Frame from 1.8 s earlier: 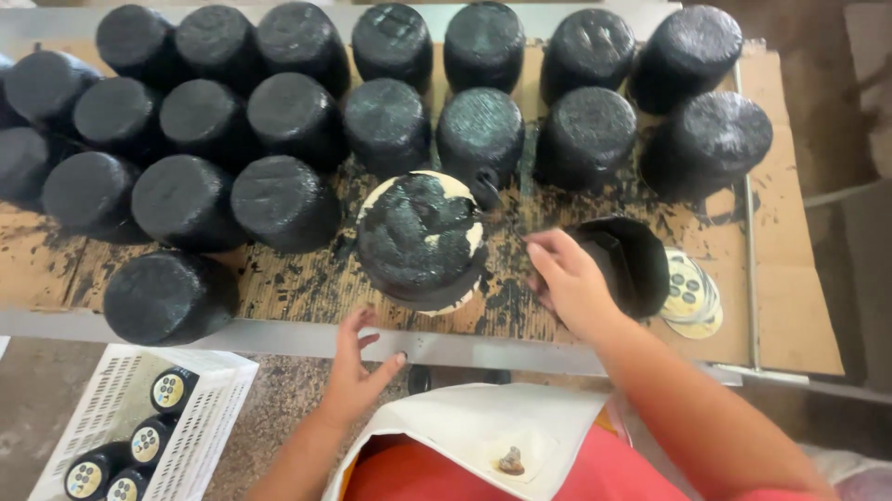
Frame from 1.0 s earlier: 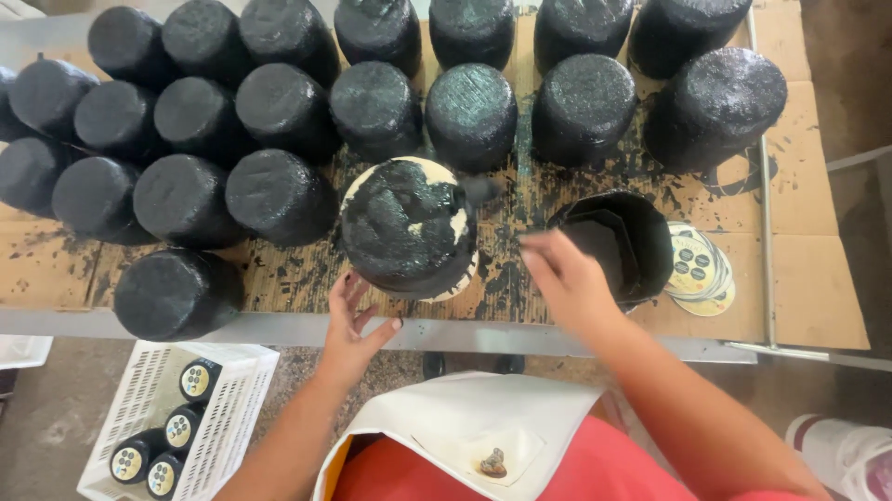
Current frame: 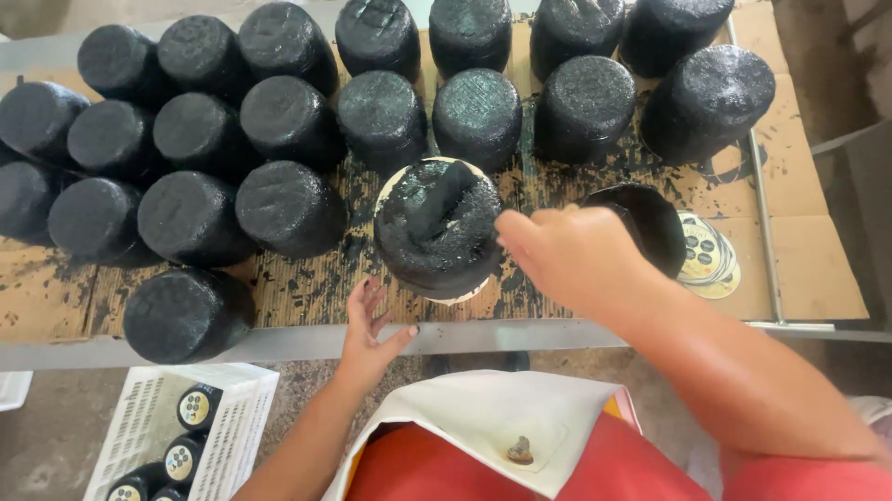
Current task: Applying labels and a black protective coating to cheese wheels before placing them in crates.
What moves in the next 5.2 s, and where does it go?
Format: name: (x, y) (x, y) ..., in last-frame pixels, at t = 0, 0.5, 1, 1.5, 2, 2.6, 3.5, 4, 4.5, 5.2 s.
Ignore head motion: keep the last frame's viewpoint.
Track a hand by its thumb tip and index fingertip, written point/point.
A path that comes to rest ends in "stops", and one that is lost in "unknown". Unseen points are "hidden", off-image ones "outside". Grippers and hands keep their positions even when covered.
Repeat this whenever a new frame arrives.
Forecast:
small black paint roller: (446, 199) (463, 193) (483, 221) (519, 206) (497, 207) (505, 239) (466, 135) (520, 181) (518, 240) (426, 275)
left hand: (414, 330)/(368, 279) (410, 327)/(365, 275) (409, 327)/(368, 273) (409, 319)/(366, 267) (400, 318)/(384, 285) (421, 323)/(386, 280) (450, 342)/(395, 296) (364, 264)/(368, 236) (347, 198)/(379, 189) (329, 242)/(358, 224)
right hand: (509, 233)/(518, 242) (535, 230)/(540, 248) (555, 281)/(550, 273) (585, 262)/(584, 252) (555, 249)/(547, 247) (561, 281)/(553, 278) (496, 179)/(485, 179) (527, 253)/(518, 246) (518, 307)/(510, 296) (504, 262)/(505, 262)

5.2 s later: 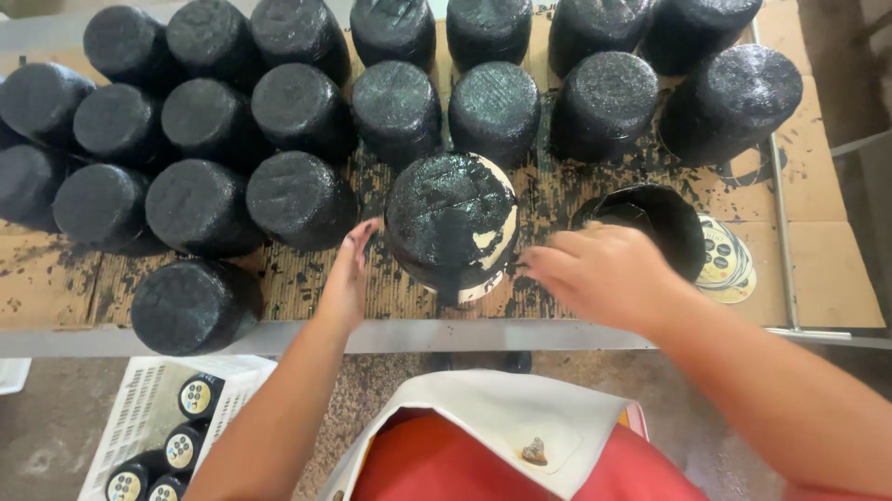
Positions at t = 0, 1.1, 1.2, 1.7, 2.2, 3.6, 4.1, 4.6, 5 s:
small black paint roller: (452, 276) (498, 268) (511, 249) (504, 264) (501, 270) (457, 148) (459, 141) (508, 178) (465, 150)
left hand: (348, 237)/(377, 219) (367, 298)/(385, 273) (369, 308)/(384, 283) (374, 319)/(381, 291) (390, 319)/(398, 293) (386, 341)/(390, 314) (389, 335)/(395, 311) (383, 339)/(387, 315) (386, 342)/(392, 314)
right hand: (533, 265)/(534, 264) (573, 255)/(578, 253) (588, 243)/(602, 238) (575, 261)/(581, 256) (573, 263)/(574, 259) (545, 172)/(516, 159) (533, 165)/(509, 154) (596, 197)/(568, 181) (553, 167)/(524, 152)

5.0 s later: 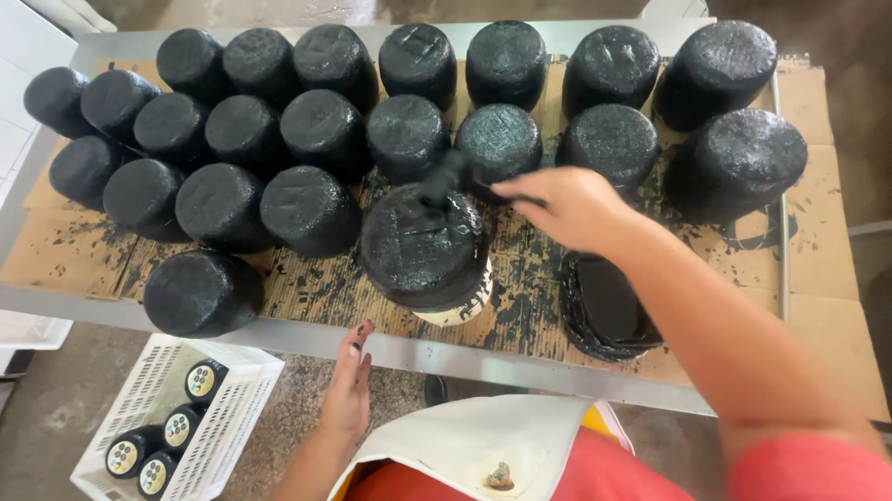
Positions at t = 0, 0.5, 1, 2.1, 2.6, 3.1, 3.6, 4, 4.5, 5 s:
small black paint roller: (446, 181) (498, 246) (496, 228) (393, 203) (614, 258) (630, 318) (603, 354) stops
round cream cheese label: (698, 302) (698, 302) (698, 302) (698, 302) (698, 302) (698, 302) (698, 302) (705, 304) (711, 306) (751, 281)
left hand: (353, 349)/(367, 325) (356, 349)/(370, 327) (366, 342)/(378, 321) (343, 323)/(363, 306) (348, 311)/(367, 297) (368, 307)/(380, 292) (375, 319)/(383, 303) (372, 333)/(381, 321) (378, 342)/(387, 326) (377, 351)/(385, 335)
right hand: (519, 205)/(496, 188) (557, 301)/(545, 280) (540, 288)/(529, 267) (468, 273)/(458, 242) (651, 352)/(659, 325) (627, 378)/(644, 367) (639, 387)/(655, 373) (691, 333)/(688, 335) (694, 325)/(702, 330) (761, 295)/(769, 299)

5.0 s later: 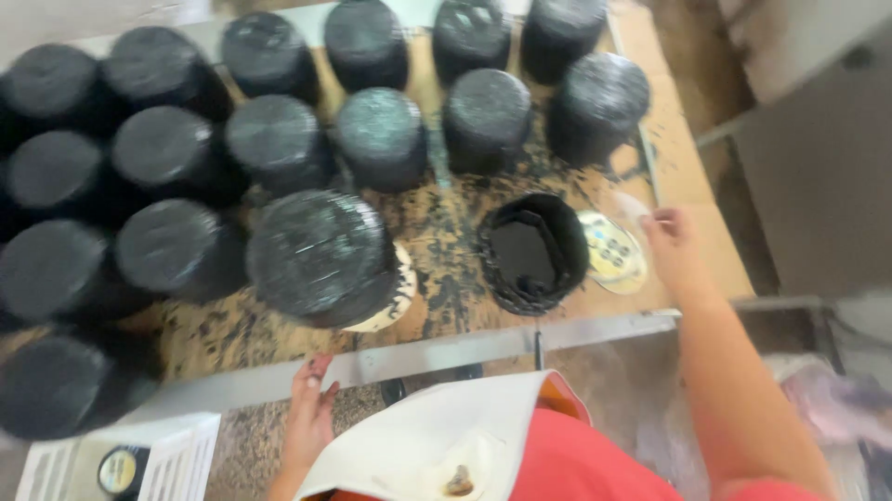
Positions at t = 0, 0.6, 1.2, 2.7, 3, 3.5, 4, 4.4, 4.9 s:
round cream cheese label: (634, 212) (244, 257) (250, 263) (277, 257) (266, 259) (258, 262) (249, 264) (274, 257) (277, 259)
left hand: (311, 381)/(314, 361) (284, 409)/(290, 385) (262, 409)/(271, 384) (238, 421)/(253, 392) (239, 416)/(254, 389) (204, 418)/(222, 362) (307, 322)/(291, 291) (309, 319)/(300, 288) (322, 326)/(305, 288)
right hand: (645, 220)/(651, 221) (323, 261)/(338, 265) (327, 293)/(325, 278) (317, 269)/(293, 220) (302, 274)/(281, 229) (353, 270)/(334, 268) (363, 275)/(346, 277) (369, 208)/(361, 211) (320, 222)/(301, 215)

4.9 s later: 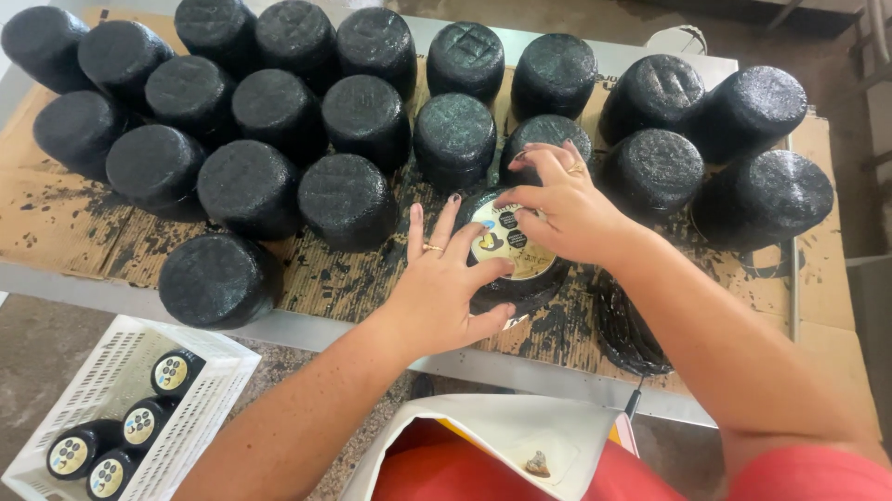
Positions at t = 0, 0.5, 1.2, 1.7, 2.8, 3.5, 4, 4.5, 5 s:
left hand: (510, 309)/(503, 271) (511, 312)/(502, 268) (508, 314)/(504, 269) (457, 287)/(453, 269) (484, 329)/(495, 273) (509, 301)/(503, 248) (511, 264)/(501, 200) (513, 254)/(499, 199) (508, 249)/(514, 196)
right hand: (520, 218)/(503, 206) (535, 205)/(506, 195) (569, 266)/(554, 242) (464, 204)/(468, 123) (520, 264)/(508, 204) (549, 222)/(540, 176) (545, 252)/(539, 212) (603, 192)/(581, 180) (627, 238)/(603, 221)

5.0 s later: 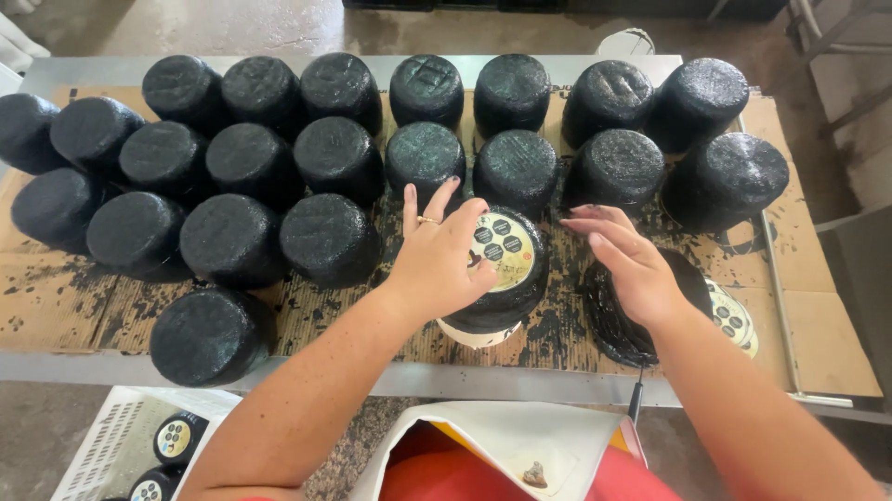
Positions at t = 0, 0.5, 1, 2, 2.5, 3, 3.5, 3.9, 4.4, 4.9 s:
left hand: (484, 265)/(482, 214) (496, 266)/(499, 215) (466, 306)/(487, 256) (471, 325)/(486, 263) (455, 305)/(461, 250) (453, 323)/(466, 266) (444, 316)/(459, 262) (425, 317)/(419, 271) (394, 347)/(385, 308) (385, 350)/(375, 315)
right hand: (594, 239)/(570, 225) (617, 278)/(598, 262) (553, 346)/(530, 283) (522, 346)/(505, 288) (505, 338)/(491, 262) (505, 319)/(490, 259) (564, 246)/(545, 231) (543, 258)/(524, 240) (502, 245)/(485, 224) (489, 269)/(465, 257)

